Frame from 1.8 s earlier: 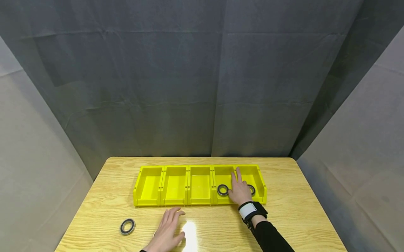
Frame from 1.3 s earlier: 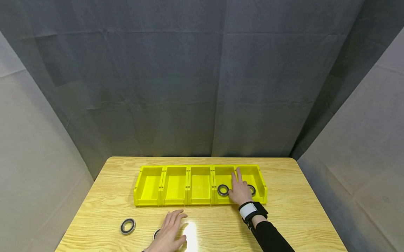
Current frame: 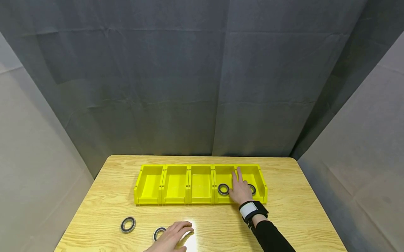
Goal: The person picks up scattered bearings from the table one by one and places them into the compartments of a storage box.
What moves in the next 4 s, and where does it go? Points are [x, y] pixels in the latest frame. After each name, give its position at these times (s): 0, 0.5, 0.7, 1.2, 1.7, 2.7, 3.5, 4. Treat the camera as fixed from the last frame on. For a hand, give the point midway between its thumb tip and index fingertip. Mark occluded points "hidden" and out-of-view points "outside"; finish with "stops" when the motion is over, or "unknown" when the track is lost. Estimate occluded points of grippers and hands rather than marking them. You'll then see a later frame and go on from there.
right hand: [233, 180] [232, 180] [232, 180] [233, 180] [233, 178] [233, 184] [235, 202] [236, 209]

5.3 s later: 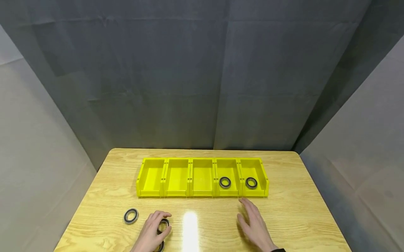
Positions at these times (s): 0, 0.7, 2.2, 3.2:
black and silver ring bearing: [163, 226] [163, 226] [202, 187] hidden
left hand: [175, 219] [172, 225] [207, 186] [209, 178]
right hand: [240, 205] [240, 205] [240, 182] [240, 168]

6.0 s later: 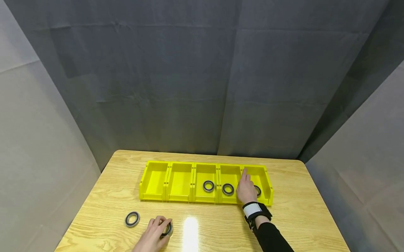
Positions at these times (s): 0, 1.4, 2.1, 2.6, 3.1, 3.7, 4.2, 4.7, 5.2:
black and silver ring bearing: [166, 228] [180, 183] stops
left hand: [172, 227] [186, 182] [186, 180] [185, 183] [186, 180] [151, 180] [139, 193] [141, 203] [142, 207]

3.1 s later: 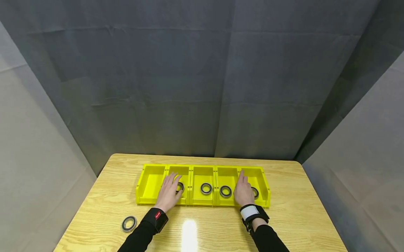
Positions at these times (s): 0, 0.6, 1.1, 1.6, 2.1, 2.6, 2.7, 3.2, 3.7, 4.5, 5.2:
black and silver ring bearing: [129, 223] [129, 223] [129, 223] [129, 223] [129, 222] [130, 222] [130, 222] [130, 221] [134, 215] [143, 207] [152, 205]
left hand: [183, 182] [148, 184] [136, 196] [138, 207] [139, 211] [138, 218] [138, 219] [138, 220] [141, 212] [149, 205] [158, 203]

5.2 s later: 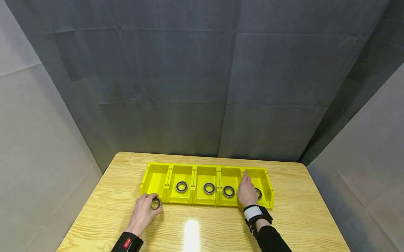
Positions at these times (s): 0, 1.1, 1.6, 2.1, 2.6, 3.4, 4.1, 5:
black and silver ring bearing: [155, 203] [164, 202] [167, 201] [169, 203] [167, 202] [166, 203] [166, 203] [167, 208]
left hand: [161, 201] [171, 198] [174, 198] [176, 199] [174, 199] [174, 200] [174, 200] [173, 205]

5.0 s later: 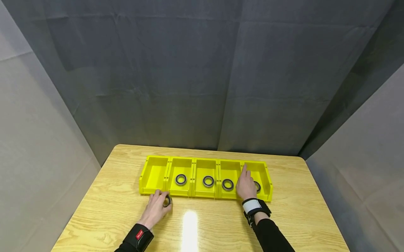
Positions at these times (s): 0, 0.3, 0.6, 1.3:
black and silver ring bearing: [166, 201] [165, 199] [162, 195] [156, 176]
left hand: [172, 198] [173, 197] [168, 192] [161, 173]

